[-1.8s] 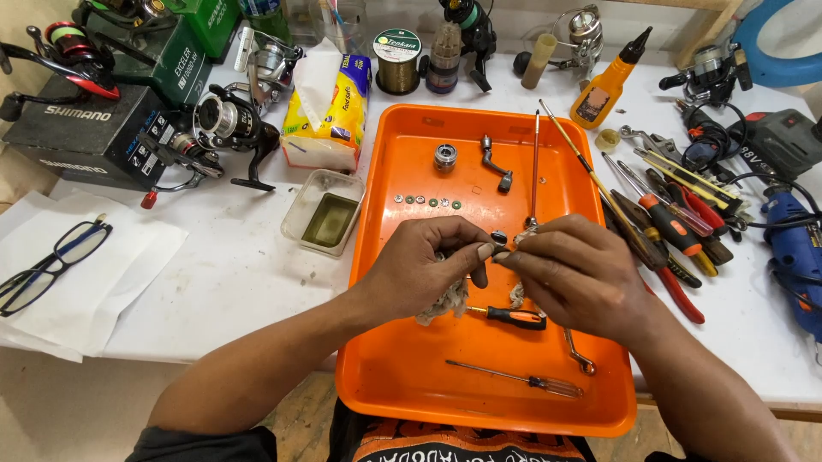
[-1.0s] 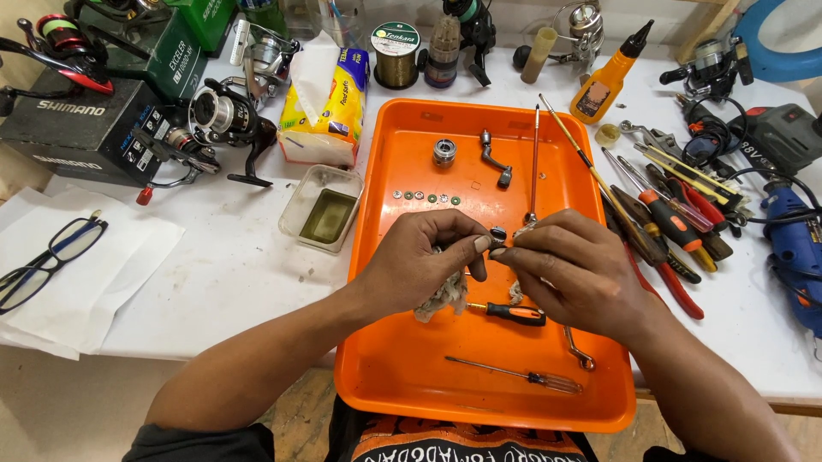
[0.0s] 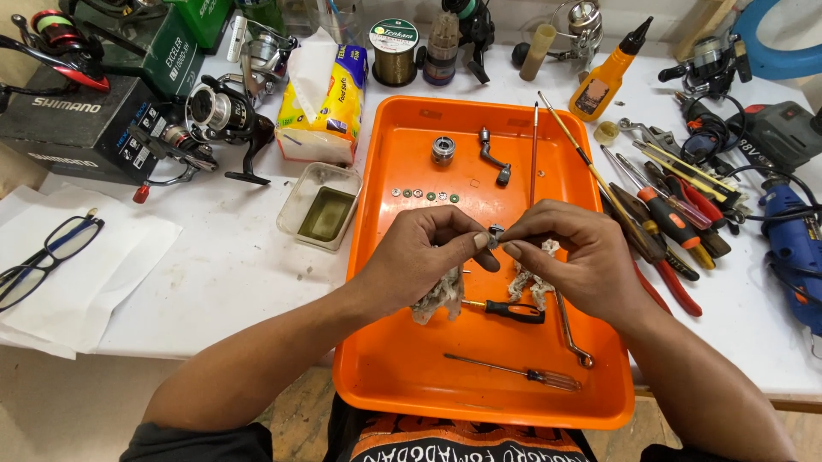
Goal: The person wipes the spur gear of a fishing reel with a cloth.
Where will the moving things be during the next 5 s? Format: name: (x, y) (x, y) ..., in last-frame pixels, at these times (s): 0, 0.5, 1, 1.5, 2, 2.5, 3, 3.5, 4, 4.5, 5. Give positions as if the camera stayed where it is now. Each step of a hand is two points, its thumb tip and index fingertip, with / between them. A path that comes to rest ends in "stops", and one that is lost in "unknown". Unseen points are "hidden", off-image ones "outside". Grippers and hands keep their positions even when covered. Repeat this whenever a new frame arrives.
small metal spur gear: (495, 241) (497, 247) (495, 248) (497, 263) (493, 255) stops
small dark abrasive cloth piece: (505, 239) (506, 242) (504, 243) (507, 259) (502, 253) (501, 255) (499, 263) (501, 259) (501, 257) (512, 242) (498, 259)
left hand: (483, 239)/(492, 241) (490, 249)/(497, 246) (489, 247)/(497, 244) (494, 262)/(498, 265) (488, 255)/(491, 260) stops
right hand: (506, 245)/(504, 237) (506, 249)/(503, 245) (502, 249)/(504, 247) (513, 266)/(515, 273) (504, 259)/(505, 263) (507, 258)/(508, 266) (503, 267)/(507, 273) (506, 260)/(509, 270) (508, 259)/(510, 269) (519, 250)/(516, 252) (504, 266)/(506, 273)

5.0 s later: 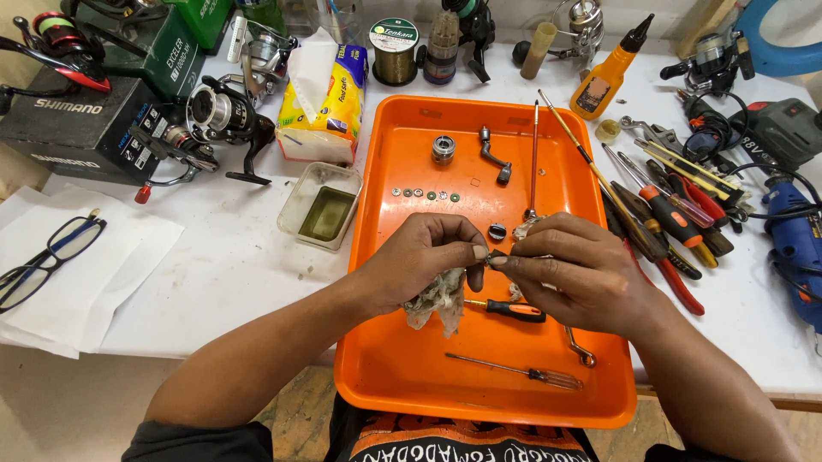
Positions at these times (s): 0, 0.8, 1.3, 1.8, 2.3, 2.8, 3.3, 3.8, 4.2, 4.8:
small dark abrasive cloth piece: (498, 257) (501, 264) (535, 257) (537, 261) (536, 262) (535, 264) (537, 263) (530, 258) stops
right hand: (504, 263)/(505, 270) (503, 272)/(501, 275) (505, 266)/(500, 246) (507, 265)/(500, 261) (505, 268)/(503, 268) (505, 270)/(505, 274) (507, 266)/(502, 269) stops

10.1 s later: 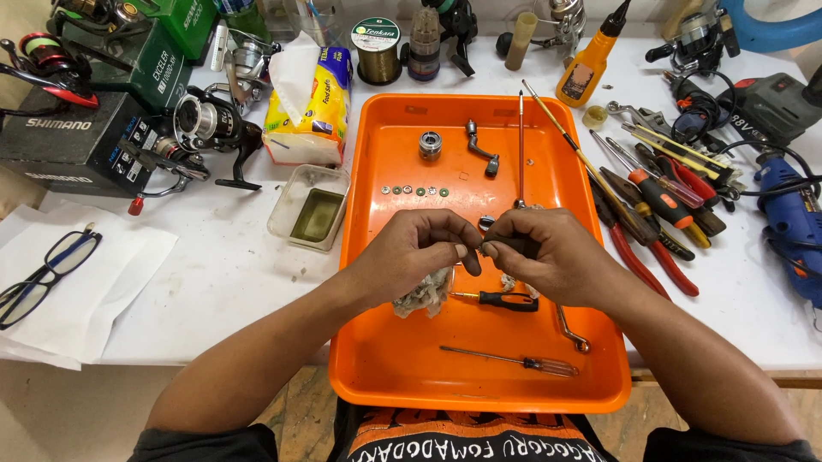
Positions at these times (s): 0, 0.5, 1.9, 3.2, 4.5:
small dark abrasive cloth piece: (511, 243) (511, 241) (507, 244) (513, 242) (530, 230)
right hand: (490, 248)/(490, 257) (488, 245)/(490, 254) (481, 248)/(486, 250) (488, 248)/(488, 252) (500, 225)/(498, 242)

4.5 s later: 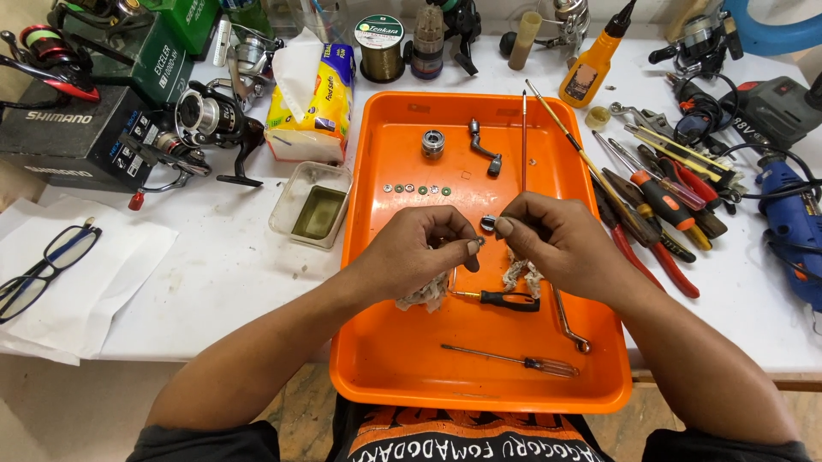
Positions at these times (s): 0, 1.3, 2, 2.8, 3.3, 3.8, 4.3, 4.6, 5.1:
small metal spur gear: (480, 240) (488, 246) (487, 244) (486, 240) (488, 255) stops
small dark abrasive cloth piece: (532, 228) (498, 217) (490, 234) (501, 223) (495, 249) stops
right hand: (502, 224)/(500, 241) (503, 220)/(507, 251) (492, 232)/(510, 263) (511, 219)/(502, 248) (492, 248)/(493, 268) (498, 249)/(503, 275) (493, 252)/(495, 278) (498, 253)/(499, 278) (500, 251)/(497, 275)

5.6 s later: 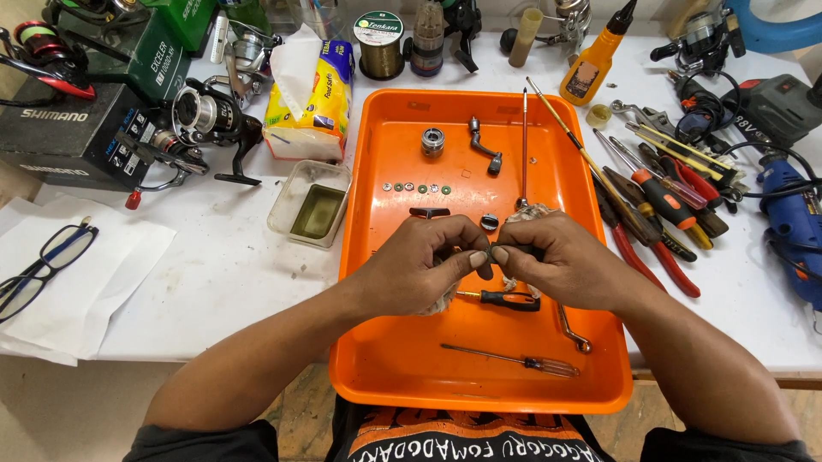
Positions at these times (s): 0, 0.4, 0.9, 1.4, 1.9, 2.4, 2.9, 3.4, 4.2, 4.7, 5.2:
small metal spur gear: hidden hidden hidden hidden hidden hidden hidden hidden (499, 218) (490, 231) (488, 232)
crumpled dirty grey rag: (437, 303) (439, 306) (438, 307) (437, 307) (442, 301) (441, 299) (444, 298) (434, 265) (443, 260) (443, 269) (445, 269)
small dark abrasive cloth piece: (498, 249) (501, 251) (512, 253) (517, 249) (522, 246) (521, 245) (523, 244) (538, 219) (528, 221) (524, 228) (524, 230)
left hand: (478, 257)/(487, 260) (476, 261)/(490, 265) (475, 262)/(485, 264) (475, 260)/(485, 262) (479, 255)/(485, 258) (478, 255)/(487, 257) (480, 253)/(488, 252) (499, 216)/(501, 224) (492, 225)/(497, 232) (481, 233)/(489, 237) (481, 234)/(490, 239)
right hand: (497, 248)/(500, 275) (499, 252)/(498, 273) (499, 259)/(498, 265) (500, 258)/(497, 255) (497, 255)/(497, 250) (495, 254)/(497, 250) (497, 250)/(500, 247) (517, 222)/(520, 217) (508, 223)/(511, 227) (498, 229)/(504, 238) (498, 230)/(507, 240)

